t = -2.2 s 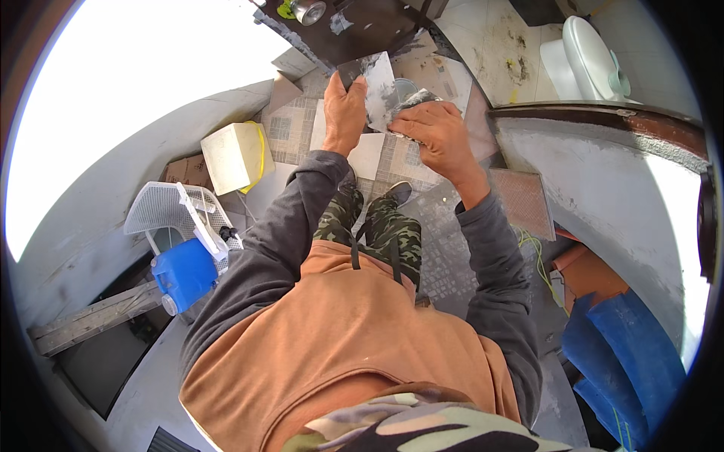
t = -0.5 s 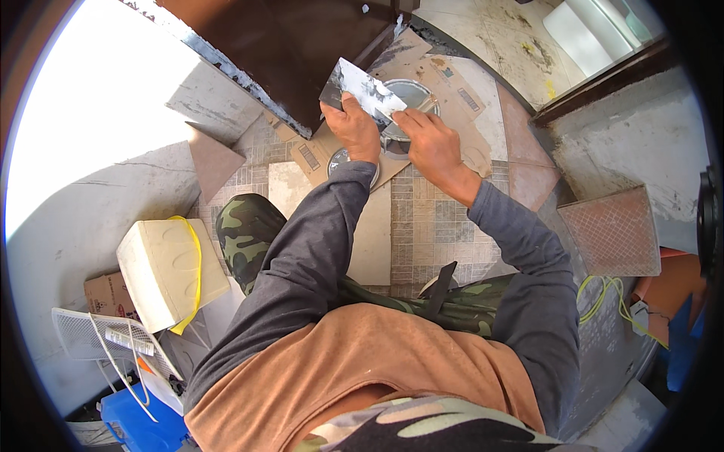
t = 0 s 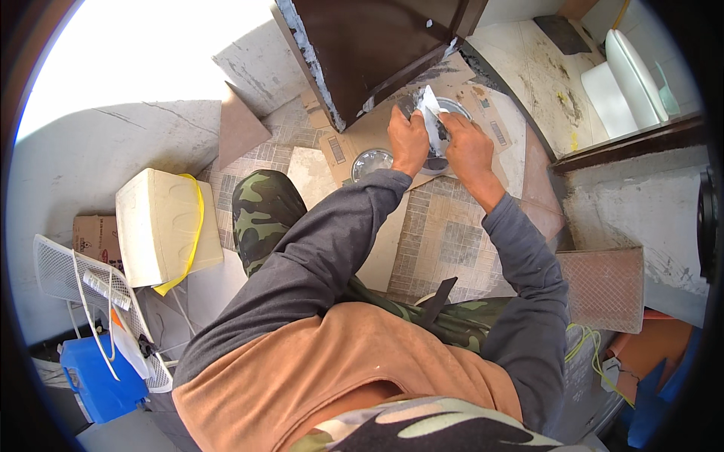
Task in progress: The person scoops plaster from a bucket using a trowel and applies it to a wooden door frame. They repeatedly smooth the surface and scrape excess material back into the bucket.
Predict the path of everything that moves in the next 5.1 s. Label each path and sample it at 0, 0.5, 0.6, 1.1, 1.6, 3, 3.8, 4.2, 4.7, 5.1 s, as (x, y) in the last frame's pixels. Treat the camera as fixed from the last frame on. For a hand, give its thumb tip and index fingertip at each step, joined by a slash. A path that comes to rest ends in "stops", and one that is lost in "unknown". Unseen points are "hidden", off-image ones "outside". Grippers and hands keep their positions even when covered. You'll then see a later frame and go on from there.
metal scraper blade with dark grip edge: (428, 111) (405, 112) (417, 107) (432, 102) (451, 109) (450, 97) (423, 126) (419, 111) (419, 98) (421, 97)
plaster-crusted metal scraper blade: (441, 131) (462, 120) (459, 129) (465, 130) (462, 132) (469, 141) (460, 119) (475, 125) (442, 129) (435, 151)
left hand: (416, 109)/(410, 106) (393, 113)/(389, 109) (408, 108)/(402, 104) (424, 112)/(415, 102) (442, 116)/(440, 108) (447, 117)/(445, 101) (414, 127)/(416, 130) (398, 103)/(397, 104) (406, 96)/(399, 96) (405, 94)/(398, 95)
right hand: (451, 133)/(441, 118) (475, 106)/(469, 108) (467, 112)/(462, 118) (483, 115)/(476, 124) (463, 119)/(467, 122) (475, 124)/(468, 137) (464, 123)/(468, 115) (485, 116)/(479, 116) (452, 151)/(449, 134) (451, 150)/(449, 135)

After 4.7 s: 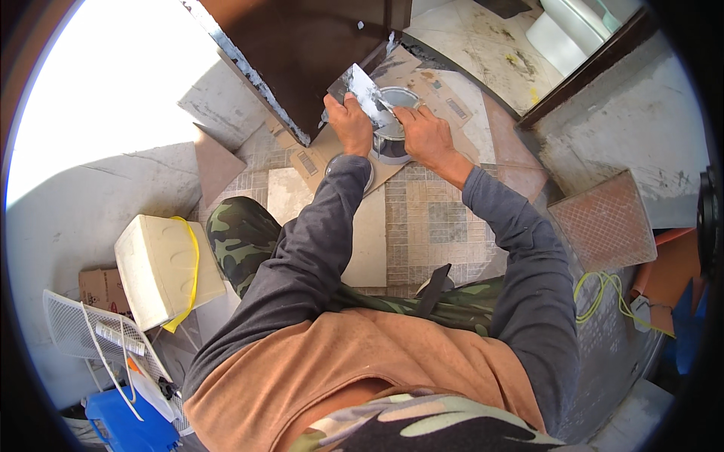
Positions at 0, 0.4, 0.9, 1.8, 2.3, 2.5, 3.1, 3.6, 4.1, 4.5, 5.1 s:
metal scraper blade with dark grip edge: (362, 93) (363, 92) (349, 100) (376, 113) (353, 103) (357, 100) (487, 157) (406, 105) (330, 112) (191, 74) (232, 88)
plaster-crusted metal scraper blade: (388, 113) (387, 135) (425, 100) (403, 99) (413, 153) (411, 156) (524, 231) (457, 151) (453, 156) (463, 170) (503, 224)
open can of plaster: (394, 122) (394, 122) (394, 122) (394, 122) (394, 122) (401, 110) (522, 169) (436, 116) (408, 115) (403, 124) (470, 177)
wooden stirring sticks: hidden (417, 111) (417, 111) (417, 111) (417, 111) (417, 107) (528, 167) (448, 110) (420, 104) (417, 112) (484, 169)
flattened printed cardboard sheet: (379, 136) (379, 136) (379, 136) (379, 136) (379, 136) (379, 136) (379, 136) (379, 136) (384, 125) (373, 132) (428, 156)
round metal can lid: (348, 172) (348, 172) (348, 172) (348, 172) (348, 172) (348, 172) (348, 172) (348, 172) (348, 172) (373, 169) (423, 208)
brown wooden door: (305, 51) (305, 51) (305, 51) (305, 51) (305, 51) (305, 51) (305, 51) (305, 51) (305, 51) (323, 36) (369, 45)
left hand: (349, 94)/(343, 96) (348, 93)/(343, 95) (341, 102)/(336, 105) (357, 111)/(367, 112) (340, 92)/(352, 91) (340, 86)/(350, 81) (472, 127)/(483, 133) (384, 93)/(394, 91) (300, 97)/(309, 89) (161, 54)/(186, 32) (191, 51)/(218, 35)
right hand: (403, 130)/(396, 116) (403, 130)/(397, 117) (432, 93)/(430, 89) (411, 107)/(418, 100) (408, 126)/(418, 124) (405, 126)/(424, 113) (525, 192)/(528, 169) (456, 121)/(446, 115) (460, 141)/(471, 140) (472, 149)/(473, 150) (519, 207)/(519, 206)

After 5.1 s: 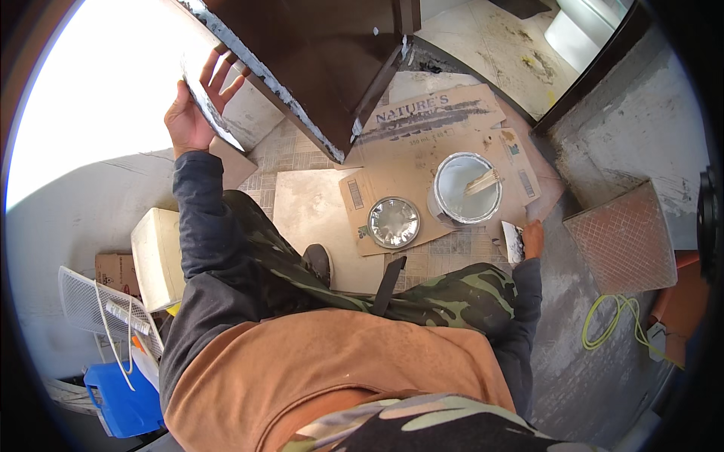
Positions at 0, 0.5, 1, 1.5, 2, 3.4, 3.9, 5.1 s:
metal scraper blade with dark grip edge: (209, 110) (250, 109) (300, 107) (377, 169) (369, 198) (406, 67) (417, 210) (425, 176)
plaster-crusted metal scraper blade: (514, 242) (520, 289) (534, 237) (534, 284) (524, 309) (526, 266) (487, 302) (519, 278)
open can of plaster: (466, 190) (489, 244) (487, 243) (480, 261) (476, 275) (452, 244) (450, 243) (531, 242)
wooden stirring sticks: (482, 182) (507, 238) (502, 240) (497, 263) (493, 284) (469, 254) (466, 252) (525, 238)
flattened printed cardboard sheet: (428, 167) (457, 196) (449, 193) (455, 210) (459, 222) (466, 216) stops
round metal can lid: (394, 223) (414, 258) (414, 258) (403, 252) (395, 254) (398, 229) stops
brown wooden door: (322, 59) (407, 33) (452, 47) (451, 88) stops
left hand: (172, 81)/(192, 65) (204, 51)/(230, 51) (285, 60)/(314, 66) (352, 164)/(365, 165) (351, 182)/(363, 183) (398, 46)/(423, 51) (424, 181)/(435, 199) (423, 157)/(429, 165)
right hand: (531, 223)/(532, 223) (541, 274)/(543, 273) (549, 229)/(552, 229) (549, 273)/(549, 274) (539, 298)/(538, 301) (535, 251)/(525, 246) (499, 275)/(485, 263) (542, 239)/(543, 242)

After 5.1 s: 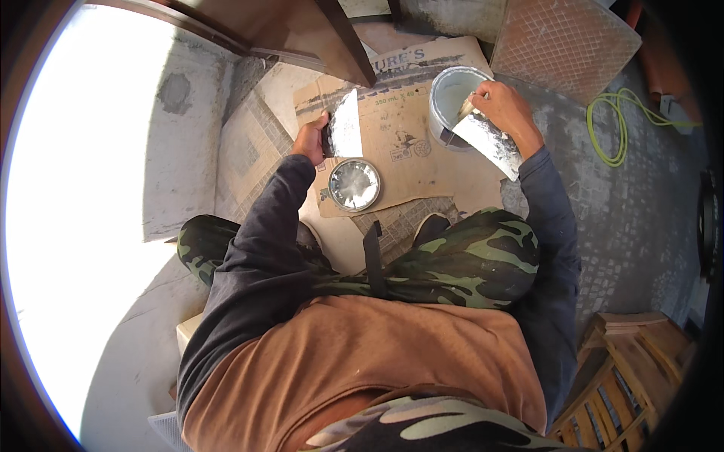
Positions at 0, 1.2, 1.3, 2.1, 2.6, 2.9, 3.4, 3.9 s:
metal scraper blade with dark grip edge: (343, 127) (335, 79) (336, 79) (335, 74) (342, 129) (378, 126) (402, 97) (479, 90)
plaster-crusted metal scraper blade: (489, 144) (362, 126) (361, 127) (388, 143) (499, 150) (495, 124) (532, 142) (593, 179)
wooden stirring sticks: (468, 105) (490, 104) (490, 104) (490, 104) (487, 103) (479, 84) (500, 97) (555, 98)
brown wooden door: (294, 32) (290, 5) (289, 4) outside (284, 9) stops
left hand: (327, 115)/(339, 116) (324, 75)/(336, 30) (325, 75)/(335, 30) (327, 73)/(338, 29) (335, 102)/(334, 94) (362, 102)/(366, 105) (378, 79)/(384, 78) (461, 73)/(461, 73)
right hand: (479, 94)/(485, 96) (357, 93)/(375, 76) (359, 90)/(375, 73) (390, 89)/(386, 89) (500, 104)/(502, 106) (483, 88)/(489, 92) (520, 91)/(519, 99) (598, 105)/(587, 106)

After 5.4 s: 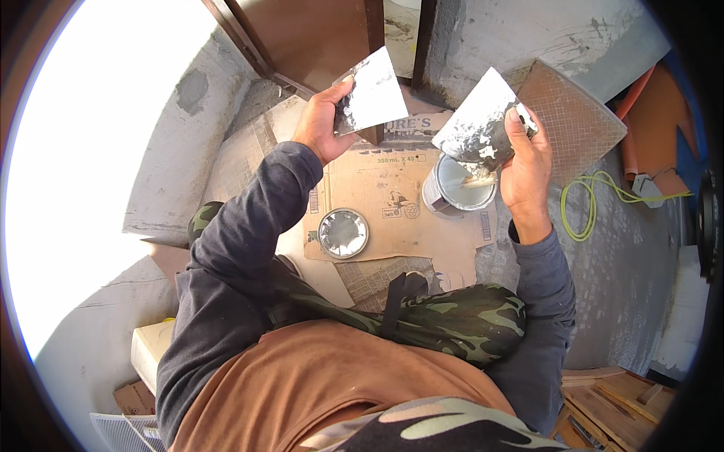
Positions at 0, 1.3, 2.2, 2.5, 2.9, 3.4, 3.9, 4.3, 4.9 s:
metal scraper blade with dark grip edge: (371, 93) (187, 109) (188, 116) (182, 120) (180, 116) (189, 112) (193, 112) (186, 111) (182, 115)
plaster-crusted metal scraper blade: (481, 122) (403, 129) (384, 106) (389, 118) (376, 89) (378, 86) (378, 87) (398, 140) (376, 117)
left hand: (349, 82)/(359, 83) (183, 108)/(193, 102) (182, 114)/(185, 113) (175, 118)/(180, 116) (175, 119)/(182, 113) (184, 111)/(191, 109) (188, 110)/(193, 111) (183, 112)/(188, 109) (178, 114)/(186, 112)
right hand: (500, 118)/(499, 102) (414, 128)/(423, 112) (379, 117)/(386, 100) (382, 128)/(389, 115) (370, 107)/(379, 90) (375, 104)/(383, 88) (376, 100)/(377, 88) (394, 149)/(400, 136) (377, 131)/(382, 117)

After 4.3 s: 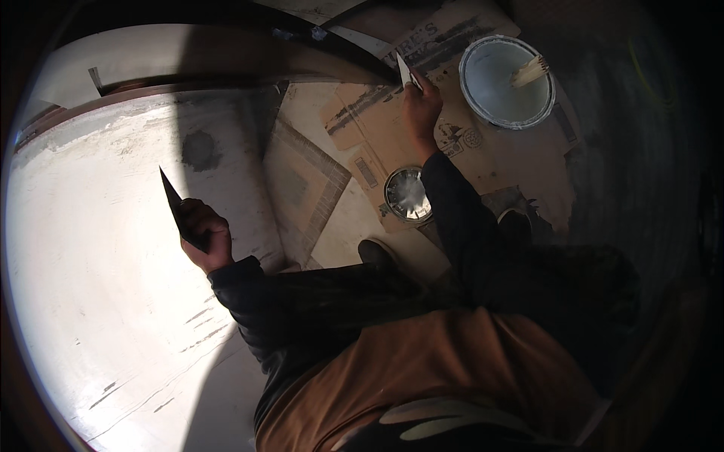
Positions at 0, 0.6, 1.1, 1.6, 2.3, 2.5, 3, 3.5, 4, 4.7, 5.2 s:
metal scraper blade with dark grip edge: (179, 210) (179, 214) (180, 211) (178, 222) (178, 232) (179, 229) (176, 224) (178, 219) (179, 224) (180, 224) (192, 215)
plaster-crusted metal scraper blade: (406, 71) (364, 64) (405, 74) (402, 105) (408, 102) (399, 100) (398, 100) (411, 95) (406, 94) stops
left hand: (178, 211)/(178, 209) (177, 215)/(179, 211) (176, 209)/(179, 207) (171, 220)/(176, 223) (170, 228)/(177, 230) (172, 225)/(178, 227) (171, 223)/(177, 226) (176, 222)/(179, 220) (176, 224)/(180, 221) (177, 226)/(182, 223) (181, 216)/(191, 208)
right hand: (408, 83)/(405, 66) (375, 76)/(370, 59) (407, 82)/(408, 64) (408, 96)/(408, 94) (402, 85)/(407, 88) (400, 83)/(405, 83) (395, 86)/(399, 85) (409, 79)/(412, 81) (402, 79)/(408, 83) (400, 83)/(405, 84) (401, 80)/(403, 79)

